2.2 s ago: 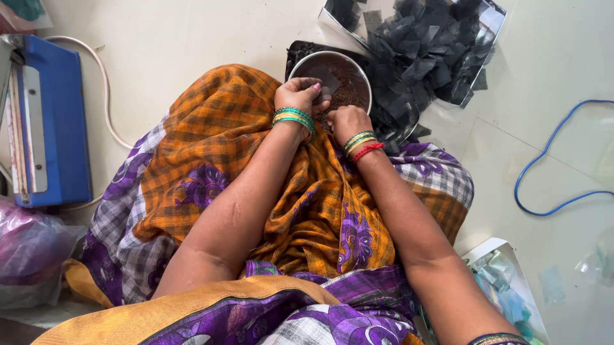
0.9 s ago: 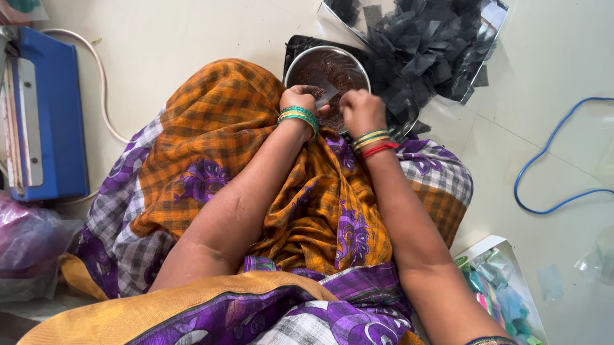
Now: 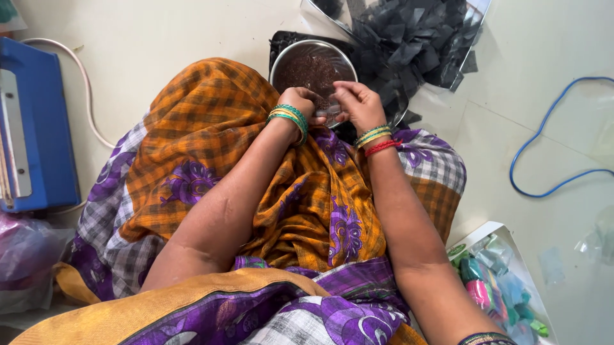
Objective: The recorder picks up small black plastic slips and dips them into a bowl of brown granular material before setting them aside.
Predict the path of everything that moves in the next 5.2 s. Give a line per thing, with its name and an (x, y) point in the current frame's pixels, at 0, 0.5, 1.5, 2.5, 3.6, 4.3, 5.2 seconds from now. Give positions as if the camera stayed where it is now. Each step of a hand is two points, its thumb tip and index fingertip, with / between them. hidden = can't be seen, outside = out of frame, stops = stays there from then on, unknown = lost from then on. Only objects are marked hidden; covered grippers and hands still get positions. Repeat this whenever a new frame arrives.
small black slip: (328, 109) (324, 104) (329, 98) (329, 96) (339, 103) (335, 102) (334, 100)
left hand: (310, 108)/(320, 97) (315, 101)/(319, 96) (318, 96)/(324, 90) (327, 93)/(326, 90) (333, 100)/(333, 96) (333, 96)/(324, 94) (330, 96)/(325, 91)
right hand: (341, 91)/(336, 84) (329, 102)/(334, 99) (333, 99)/(335, 94) (335, 98)/(331, 92) (339, 101)/(345, 94) (333, 105)/(332, 96) (338, 100)/(338, 95)

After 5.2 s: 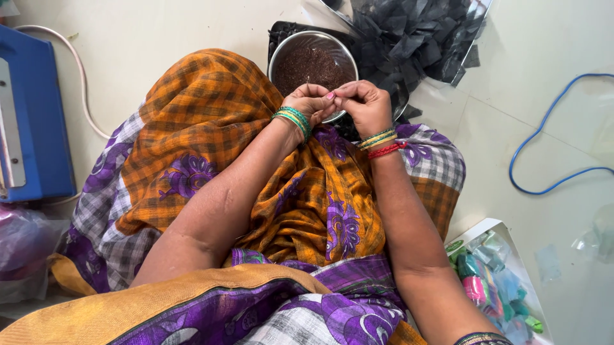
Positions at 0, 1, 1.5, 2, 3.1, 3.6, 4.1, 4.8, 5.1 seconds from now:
small black slip: (335, 99) hidden hidden (349, 84) (356, 88) (354, 92) (360, 90) hidden hidden
left hand: (330, 94)/(325, 89) (288, 53)/(345, 54) (282, 53)/(339, 47) (343, 83)/(343, 79) (344, 89)/(344, 85) (348, 87)/(347, 84) (359, 89)/(357, 87) (358, 97)/(349, 115) (354, 92)/(342, 126)
right hand: (338, 99)/(338, 94) (322, 101)/(319, 98) (332, 91)/(331, 86) (355, 80)/(354, 74) (357, 94)/(360, 69) (356, 89)/(361, 88) (366, 88)/(367, 96) (360, 112)/(359, 108) (353, 115)/(353, 113)

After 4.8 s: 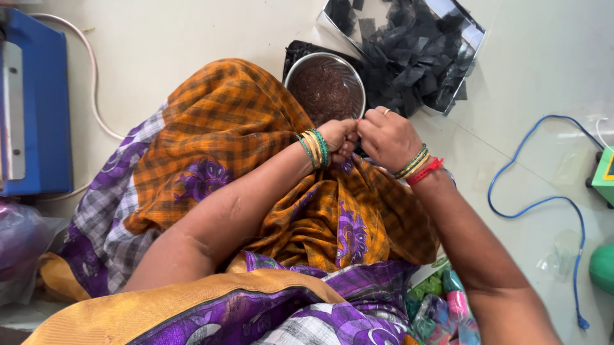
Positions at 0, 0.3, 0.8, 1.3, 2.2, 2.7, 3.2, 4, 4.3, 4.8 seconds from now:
left hand: (359, 118)/(349, 134) (356, 113)/(342, 143) (353, 133)/(359, 126) (353, 127)/(356, 117) (357, 132)/(359, 123) (350, 117)/(339, 133) (373, 133)/(365, 112) (359, 120)/(351, 127) (330, 43)/(319, 48) (289, 38)/(288, 35)
right hand: (365, 132)/(365, 128) (358, 133)/(357, 132) (365, 126)/(363, 129) (364, 123)/(362, 118) (367, 127)/(366, 126) (354, 135)/(353, 134) (366, 125)/(364, 123) (360, 126)/(357, 126) (370, 127)/(368, 133) (390, 125)/(390, 129)

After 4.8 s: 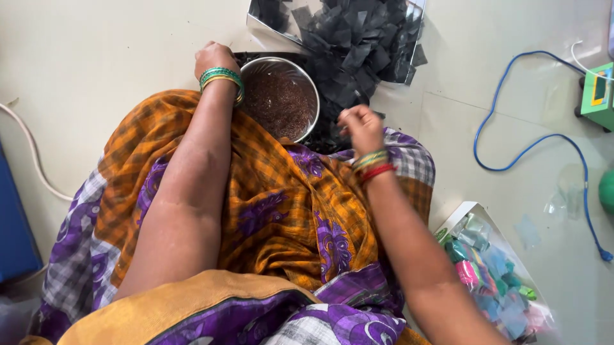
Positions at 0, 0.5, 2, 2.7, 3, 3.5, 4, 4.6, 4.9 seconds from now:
small black slip: hidden hidden (278, 90) (282, 103) (281, 103) (291, 102) (301, 122) (298, 125) (298, 126)
left hand: (232, 58)/(230, 56) (279, 66)/(279, 64) (269, 94)/(270, 89) (277, 105)/(281, 98) (276, 104)/(280, 97) (277, 106)/(282, 98) (292, 120)/(298, 116) (290, 122)/(290, 117) (292, 121)/(290, 117)
right hand: (345, 112)/(345, 115) (347, 97)/(364, 90) (300, 119)/(299, 121) (287, 93)/(278, 91) (286, 91)/(278, 90) (331, 99)/(334, 99) (309, 116)/(310, 113) (314, 128)/(307, 118) (306, 128)/(304, 118)

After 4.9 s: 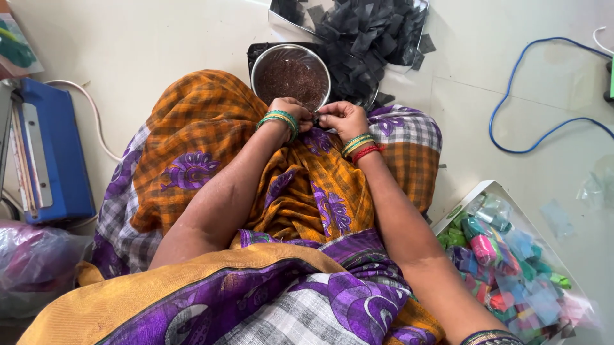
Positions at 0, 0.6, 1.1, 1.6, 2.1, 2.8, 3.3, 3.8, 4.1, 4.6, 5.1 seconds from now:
small black slip: (316, 117) (312, 113) (312, 113) (317, 116) (317, 114) (320, 112) (320, 104) (315, 107) (313, 110) (317, 107) (318, 103)
left hand: (310, 112)/(308, 108) (313, 120)/(312, 109) (313, 118)/(308, 110) (314, 117)/(297, 99) (306, 113)/(308, 104) (313, 117)/(318, 111) (317, 107)/(325, 103) (312, 106)/(314, 110) (310, 110)/(310, 108) (299, 94)/(302, 91) (317, 109)/(318, 98)
right hand: (323, 118)/(321, 108) (317, 115)/(317, 110) (318, 118)/(313, 110) (318, 123)/(312, 111) (322, 111)/(319, 110) (321, 112)/(323, 108) (326, 105)/(331, 101) (321, 109)/(319, 91) (316, 111)/(315, 105) (319, 109)/(324, 104) (326, 107)/(327, 101)

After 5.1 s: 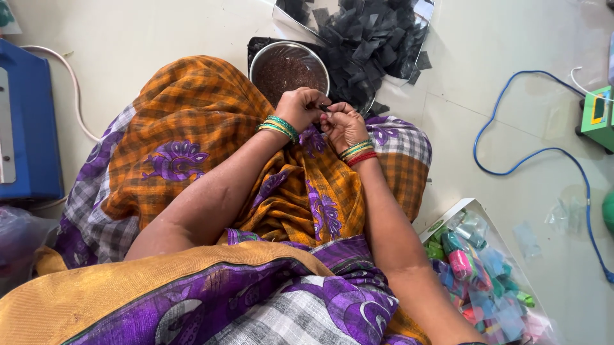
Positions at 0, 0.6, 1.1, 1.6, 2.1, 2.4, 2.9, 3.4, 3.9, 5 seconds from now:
left hand: (323, 115)/(326, 103) (344, 137)/(339, 132) (328, 111)/(328, 110) (320, 109)/(318, 112) (330, 105)/(326, 109) (334, 108)/(329, 111) (322, 102)/(317, 108) (325, 105)/(321, 114) (320, 99)/(317, 109) (321, 99)/(317, 104)
right hand: (331, 114)/(334, 107) (373, 98)/(334, 90) (359, 98)/(343, 95) (323, 115)/(322, 107) (331, 107)/(327, 116) (346, 99)/(335, 114) (323, 113)/(321, 102) (330, 108)/(324, 115) (348, 95)/(330, 114) (332, 98)/(323, 116)

